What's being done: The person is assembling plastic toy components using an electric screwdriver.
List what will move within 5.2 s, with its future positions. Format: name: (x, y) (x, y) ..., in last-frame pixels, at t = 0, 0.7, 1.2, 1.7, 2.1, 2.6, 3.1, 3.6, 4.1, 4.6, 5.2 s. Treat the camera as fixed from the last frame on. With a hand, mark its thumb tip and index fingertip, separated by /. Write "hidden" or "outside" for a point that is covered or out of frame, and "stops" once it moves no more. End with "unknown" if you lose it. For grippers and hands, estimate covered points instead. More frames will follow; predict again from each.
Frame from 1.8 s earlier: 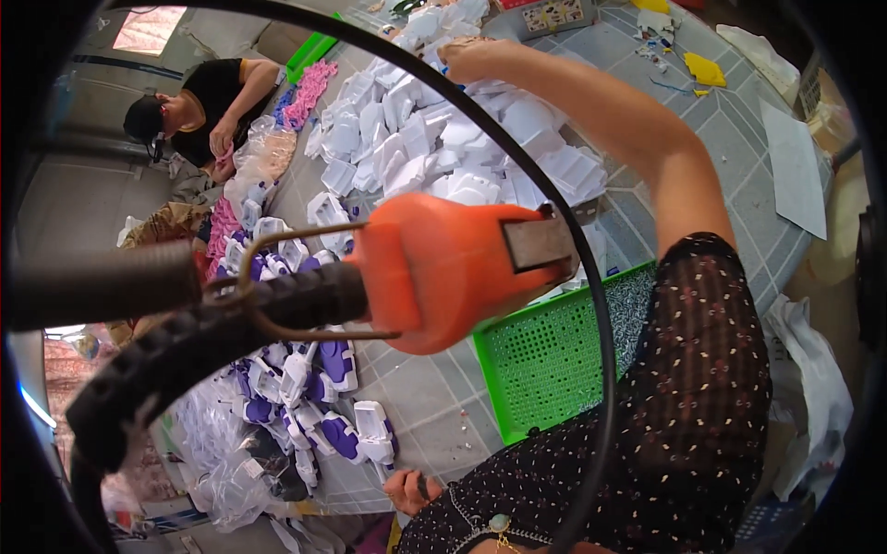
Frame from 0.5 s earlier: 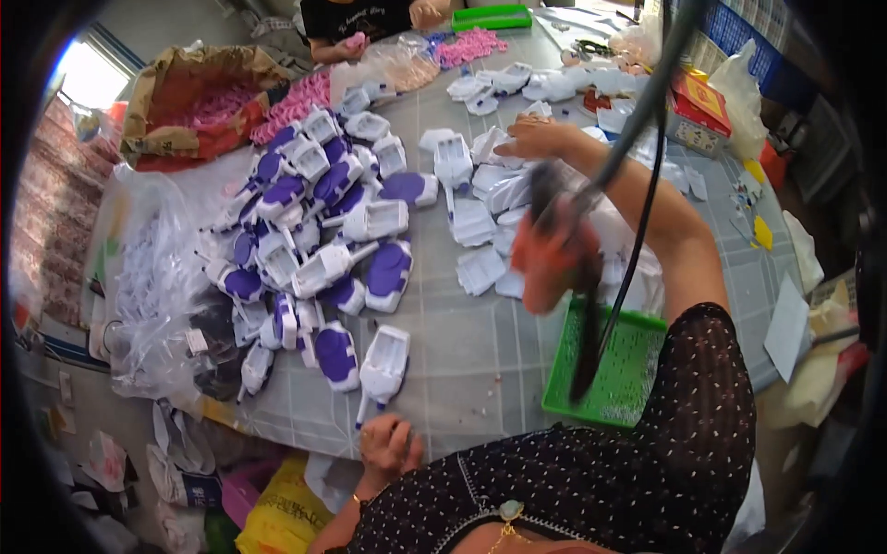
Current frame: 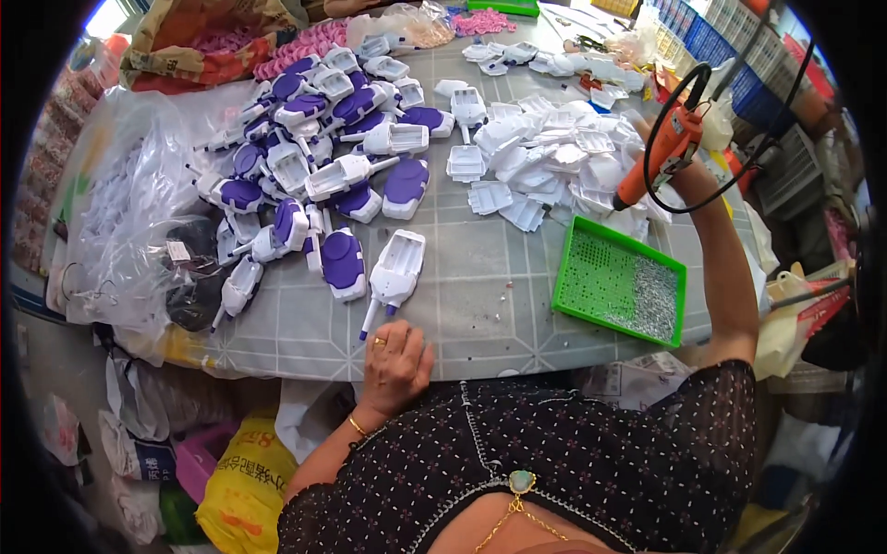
white and purple toy walkie-talkie: (468, 108) (481, 104) (473, 77) (454, 301) (505, 352) (467, 319) (471, 315) (479, 324) (467, 313) (468, 308) (473, 316)
white plastic battery cover: (523, 212) (523, 212) (523, 212) (523, 212) (523, 212) (523, 212) (523, 233) (510, 309) (516, 313) (489, 305) (494, 317)
left hand: (431, 345)/(425, 328) (438, 350)/(428, 337) (435, 349)/(424, 330) (419, 293)/(455, 294) (479, 318)/(516, 342) (450, 332)/(469, 291) (441, 320)/(471, 291) (455, 319)/(483, 301) (449, 315)/(476, 296) (464, 327)/(460, 289) (466, 327)/(462, 292)
right hand: (642, 155)/(643, 131) (477, 119)/(481, 102) (443, 88)/(465, 68) (501, 336)/(503, 309) (538, 321)/(525, 304) (515, 276)/(516, 265) (536, 224)/(530, 212) (523, 307)/(514, 277) (534, 312)/(535, 287) (506, 320)/(519, 283) (506, 337)/(512, 294)

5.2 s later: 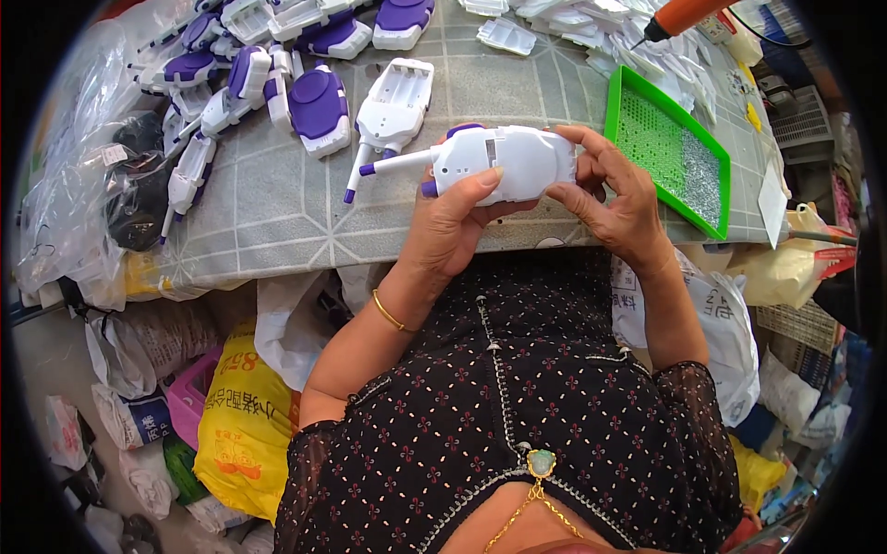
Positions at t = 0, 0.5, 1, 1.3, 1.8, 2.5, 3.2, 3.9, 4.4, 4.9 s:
orange electric screwdriver: (683, 15) (683, 15) (683, 15) (683, 15) (683, 15) (736, 78) (732, 85) (782, 136) (764, 140) (755, 136)
white and purple toy walkie-talkie: (499, 165) (493, 172) (490, 166) (484, 182) (487, 183) (522, 183) (526, 184) (543, 173) (531, 175) (529, 174)
white plastic battery cover: (534, 162) (522, 170) (522, 164) (505, 176) (502, 178) (536, 178) (537, 179) (559, 164) (550, 166) (549, 166)
left hand: (496, 174)/(483, 133) (496, 181)/(486, 135) (492, 228)/(506, 224) (505, 217)/(495, 146) (497, 207)/(489, 146) (533, 206)/(525, 146) (535, 209)/(527, 145) (598, 204)/(565, 194) (575, 207)/(545, 208) (568, 199)/(547, 196)
right hand: (550, 192)/(557, 131) (547, 178)/(545, 126) (550, 149)/(529, 144) (523, 156)/(510, 149) (687, 98)/(704, 80) (679, 39)/(685, 39) (680, 59)/(691, 58) (758, 112)/(747, 86) (751, 117)/(737, 87) (740, 116)/(727, 82)

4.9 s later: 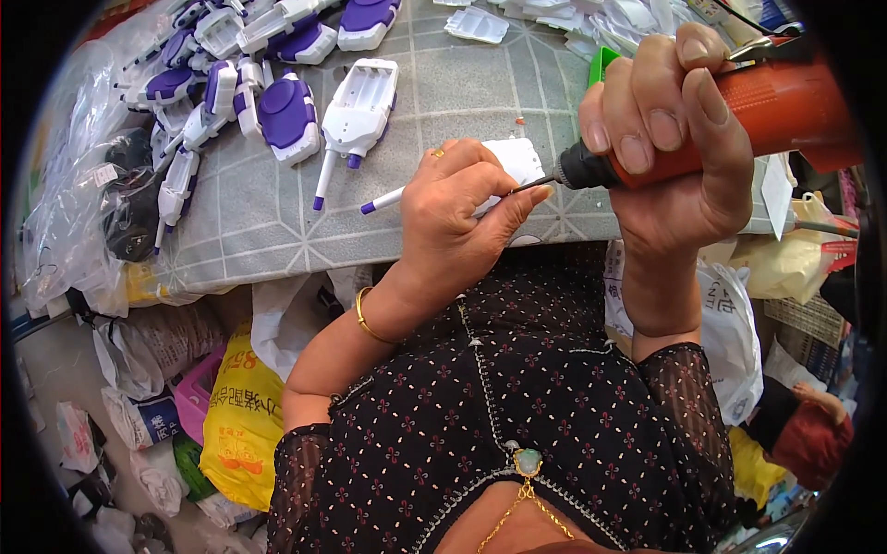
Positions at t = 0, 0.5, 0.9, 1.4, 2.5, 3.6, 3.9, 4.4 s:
orange electric screwdriver: (735, 116) (709, 104) (702, 100) (690, 94) (665, 79) (702, 31) stops
white and purple toy walkie-talkie: (492, 170) (492, 175) (497, 177) (496, 177) (414, 186) hidden hidden hidden
white and purple toy walkie-talkie: (360, 107) (360, 107) (360, 107) (360, 107) (360, 107) (393, 168) (397, 166) (399, 180)
white plastic battery cover: (514, 161) (514, 169) (515, 170) (515, 170) (440, 177) hidden hidden hidden
left hand: (536, 195)/(512, 193) (522, 205)/(498, 138) (518, 204)/(500, 146) (515, 204)/(499, 146) (447, 215)/(414, 170) (407, 210)/(379, 149) (417, 197)/(389, 141) (408, 211)/(389, 156)
right hand: (715, 92)/(691, 48) (655, 83)/(654, 50) (638, 85)/(642, 56) (619, 84)/(620, 61) (659, 51)/(655, 46) (477, 197)/(450, 177) (716, 109)/(719, 95) (737, 123)/(746, 114)

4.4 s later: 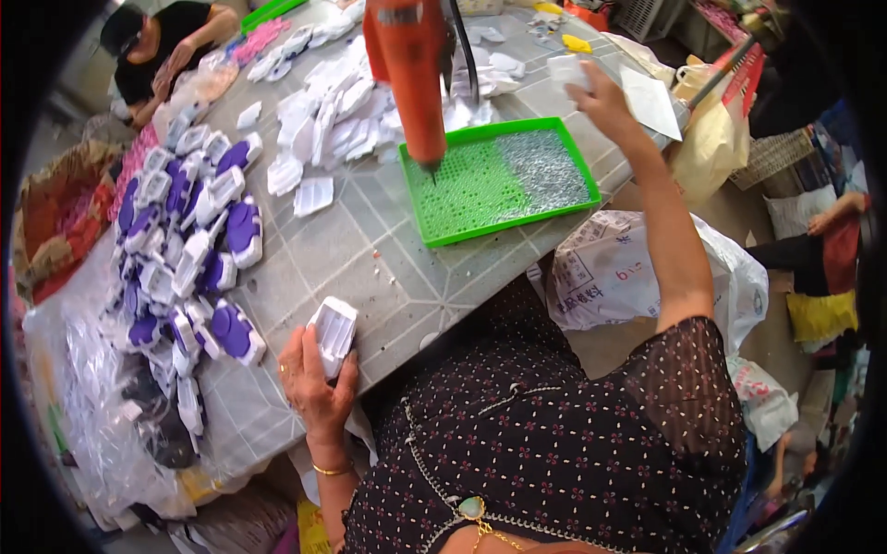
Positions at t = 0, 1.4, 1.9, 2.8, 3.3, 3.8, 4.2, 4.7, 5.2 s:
orange electric screwdriver: (410, 69) (410, 69) (410, 69) (410, 69) (523, 40) (526, 55) (459, 49) stops
white plastic battery cover: (568, 73) (353, 311) (343, 320) (346, 322) (346, 325) stops
right hand: (568, 88)/(573, 70) (359, 304)/(352, 279) (367, 326)/(332, 295) (370, 326)/(333, 303) (463, 74)/(497, 22) (460, 99)/(465, 65) (477, 159)/(484, 150) (464, 157)/(476, 149) (487, 60)/(480, 53)

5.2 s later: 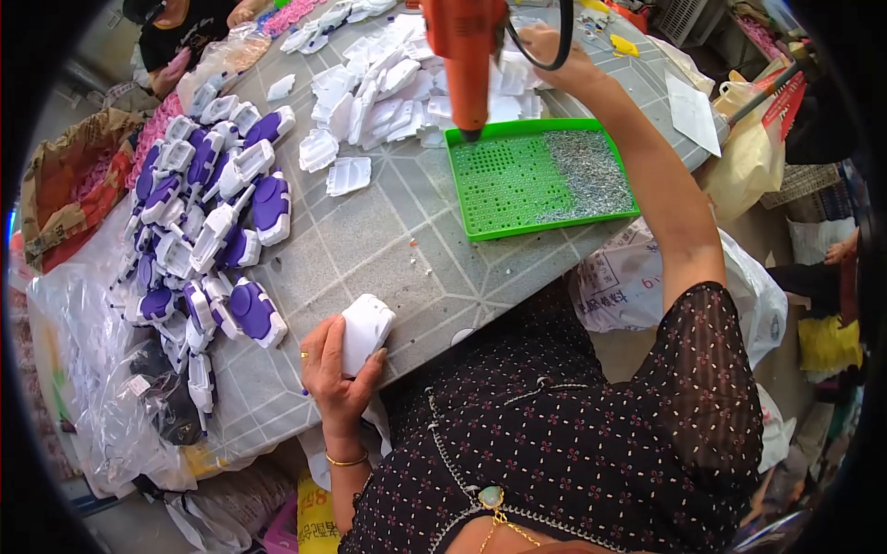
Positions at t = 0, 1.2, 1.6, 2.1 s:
orange electric screwdriver: (466, 48) (506, 91) (515, 92) (507, 107)
right hand: (525, 54)/(518, 47) (453, 85)/(470, 89) (461, 90)/(474, 95) (491, 66)/(489, 59)

